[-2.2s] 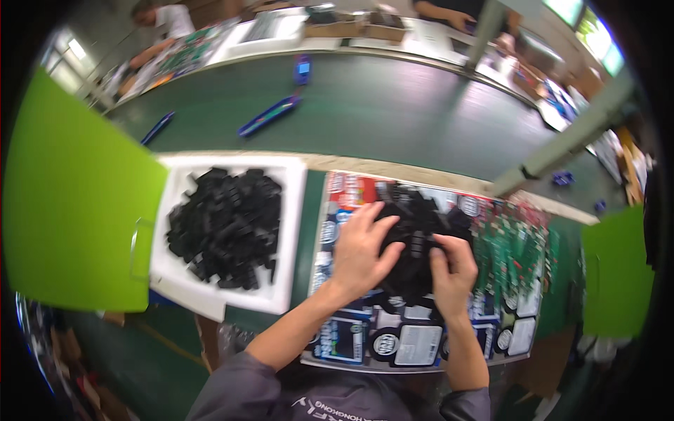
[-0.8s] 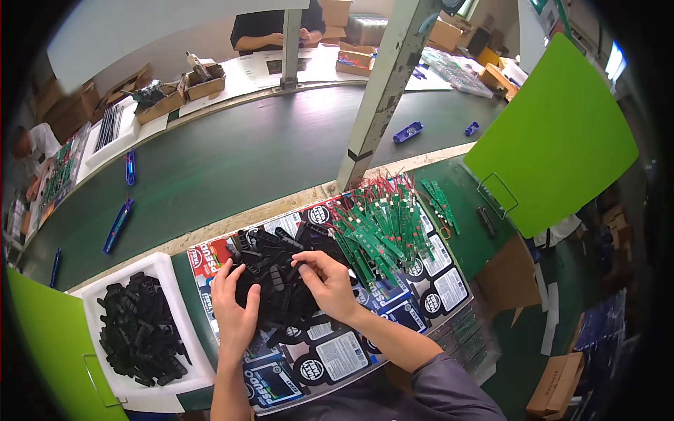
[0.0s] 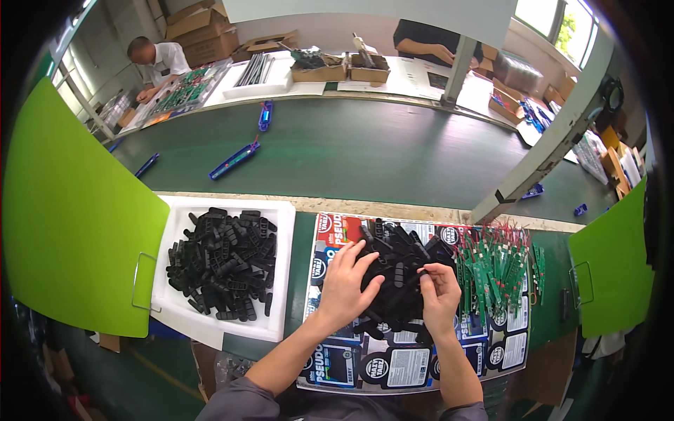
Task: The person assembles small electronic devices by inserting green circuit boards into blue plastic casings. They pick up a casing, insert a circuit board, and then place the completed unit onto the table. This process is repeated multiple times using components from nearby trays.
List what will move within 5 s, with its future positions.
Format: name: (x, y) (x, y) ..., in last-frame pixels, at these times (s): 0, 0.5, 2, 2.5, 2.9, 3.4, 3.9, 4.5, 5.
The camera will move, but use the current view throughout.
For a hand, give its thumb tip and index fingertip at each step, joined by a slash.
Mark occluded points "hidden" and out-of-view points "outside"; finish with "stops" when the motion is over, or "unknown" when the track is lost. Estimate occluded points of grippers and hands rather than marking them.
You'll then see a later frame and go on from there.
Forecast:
blue plastic casing: (532, 192) (532, 192) (532, 192) (532, 192) (532, 192) (532, 192) (532, 192) (475, 177) (423, 234)
left hand: (379, 279)/(374, 253) (383, 278)/(376, 253) (374, 276)/(367, 252) (373, 275)/(368, 251) (382, 272)/(384, 255) (423, 235)/(430, 224) (475, 181)/(474, 174) (447, 177)/(447, 174) (385, 237)/(389, 227)
right hand: (423, 274)/(424, 267) (425, 274)/(426, 267) (411, 281)/(413, 271) (410, 282)/(411, 273) (415, 280)/(416, 273) (417, 279)/(419, 269) (415, 288)/(418, 276) (417, 289)/(419, 279) (423, 274)/(429, 264)

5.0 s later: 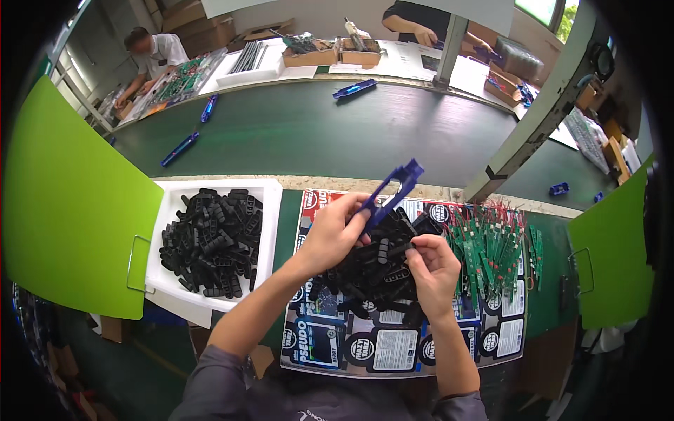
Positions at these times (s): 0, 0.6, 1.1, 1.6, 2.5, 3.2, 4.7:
blue plastic casing: (389, 196) (384, 244) (386, 241) (374, 240) (357, 233) (363, 236) (378, 234)
green circuit board with red wires: hidden hidden hidden hidden (380, 257) (360, 249) (378, 236)
black plastic button insert: (399, 249) (395, 243) (384, 239) (372, 239) (370, 223) (374, 224) hidden
left hand: (368, 212)/(373, 203) (380, 257)/(378, 249) (367, 250)/(365, 243) (356, 249)/(356, 244) (345, 231)/(367, 226) (349, 236)/(370, 228) (364, 255)/(373, 235)
right hand: (408, 251)/(414, 241) (401, 247)/(413, 241) (433, 249)/(447, 234) (469, 256)/(475, 249) (405, 238)/(410, 218) (381, 239)/(387, 225) (379, 235)/(402, 211)

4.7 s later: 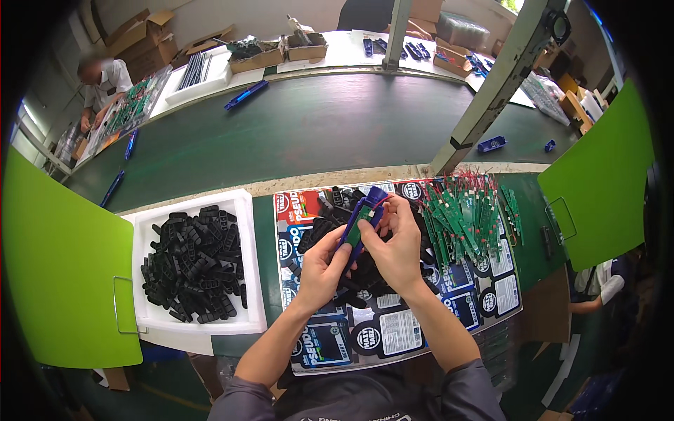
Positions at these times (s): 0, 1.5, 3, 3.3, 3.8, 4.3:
blue plastic casing: (360, 223) (340, 142) (287, 150) stops
blue plastic casing: (491, 144) (491, 144) (479, 139) (458, 124) (419, 165) (421, 234)
green circuit board with red wires: (359, 225) (340, 142) (288, 151) stops
black plastic button insert: hidden hidden hidden hidden (387, 206) (400, 227)
left hand: (348, 246)/(353, 225) (332, 146)/(330, 141) (451, 147)/(452, 138) (416, 137)/(420, 132) (361, 190)/(369, 168) (381, 247)/(381, 228)
right hand: (360, 224)/(377, 196) (376, 240)/(380, 234) (377, 246)/(379, 230) (382, 240)/(382, 228) (396, 228)/(400, 218) (407, 228)/(415, 224)

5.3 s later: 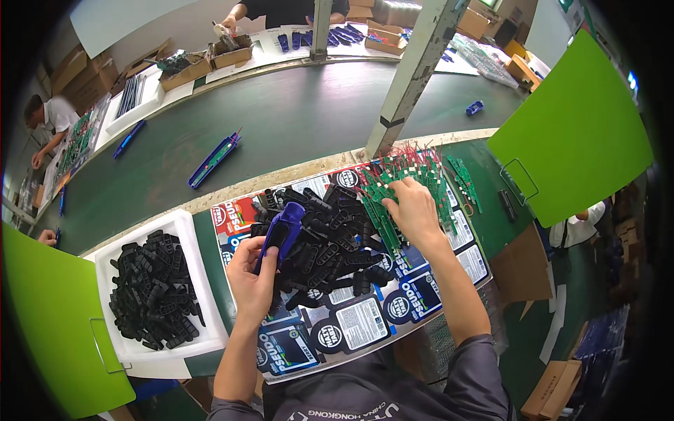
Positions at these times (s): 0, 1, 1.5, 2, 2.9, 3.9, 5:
blue plastic casing: (278, 237) (266, 237) (266, 243) (270, 244) (271, 245) (239, 233) (273, 135)
green circuit board with red wires: (389, 223) (352, 229) (278, 256) (278, 258) (283, 250) (243, 231) (272, 134)
left hand: (273, 248)/(269, 240) (278, 249)/(278, 230) (268, 243)/(282, 228) (270, 246)/(283, 229) (274, 246)/(288, 230) (243, 241)/(240, 221) (264, 140)/(263, 132)
right hand: (388, 199)/(392, 191) (365, 209)/(362, 186) (292, 243)/(288, 228) (292, 243)/(287, 227) (293, 238)/(289, 220) (327, 217)/(328, 204) (310, 262)/(313, 254)

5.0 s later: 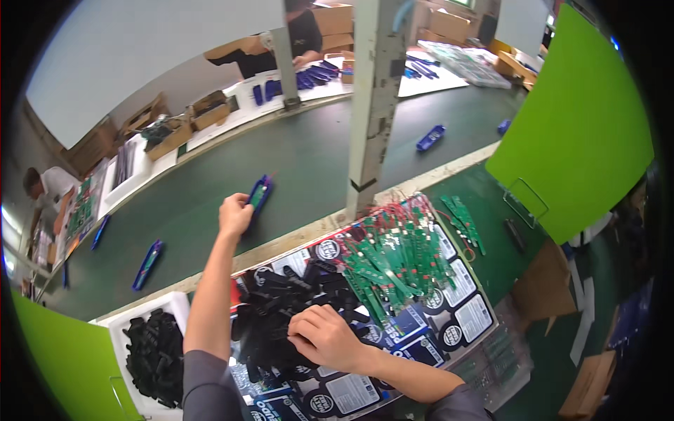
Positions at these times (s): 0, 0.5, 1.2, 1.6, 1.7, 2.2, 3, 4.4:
blue plastic casing: (256, 200) (228, 216) stops
green circuit board with red wires: (256, 199) (229, 215) stops
black plastic button insert: hidden (313, 298) (310, 305) (330, 294) (350, 281) (372, 270) (348, 265) (362, 274)
left hand: (248, 206)/(248, 197) (256, 240)/(255, 228) (282, 325)/(272, 306) (317, 378)/(302, 332) (331, 379)/(333, 339) (366, 366)/(374, 334) (355, 364)/(365, 336) (358, 356)/(369, 342)
right hand: (294, 340)/(295, 334) (318, 306)/(317, 295) (318, 310)/(315, 301) (330, 297)/(328, 291) (353, 280)/(350, 275) (376, 267)/(373, 261) (347, 271)/(351, 265) (363, 270)/(365, 264)

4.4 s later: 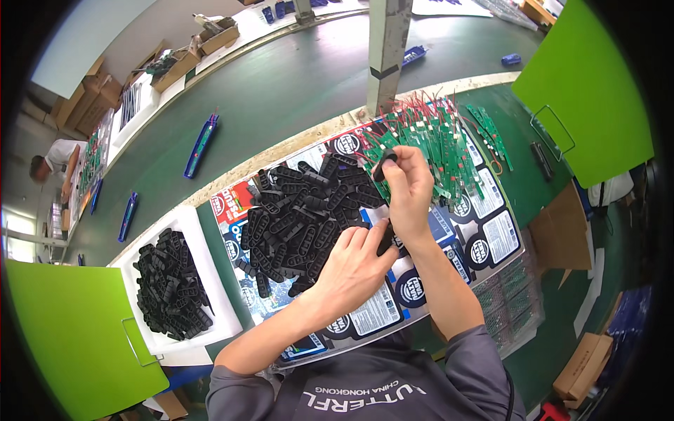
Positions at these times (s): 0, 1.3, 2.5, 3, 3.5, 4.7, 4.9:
blue plastic casing: (411, 56) (411, 56) (368, 67) (309, 139) (319, 215) (286, 221) (277, 221)
black plastic button insert: (383, 166) (377, 169) (343, 199) (349, 168) (334, 207) (301, 210) (294, 206)
left hand: (378, 267)/(390, 250) (323, 244)/(327, 218) (357, 84)/(362, 63) (301, 165)/(303, 143) (323, 225)/(322, 209) (291, 231)/(292, 218) (291, 227)/(297, 217)
right hand: (384, 162)/(386, 155) (378, 167)/(380, 160) (347, 203)/(351, 189) (357, 179)/(362, 167) (342, 208)/(349, 201) (399, 150)/(403, 142) (396, 154)/(405, 141)

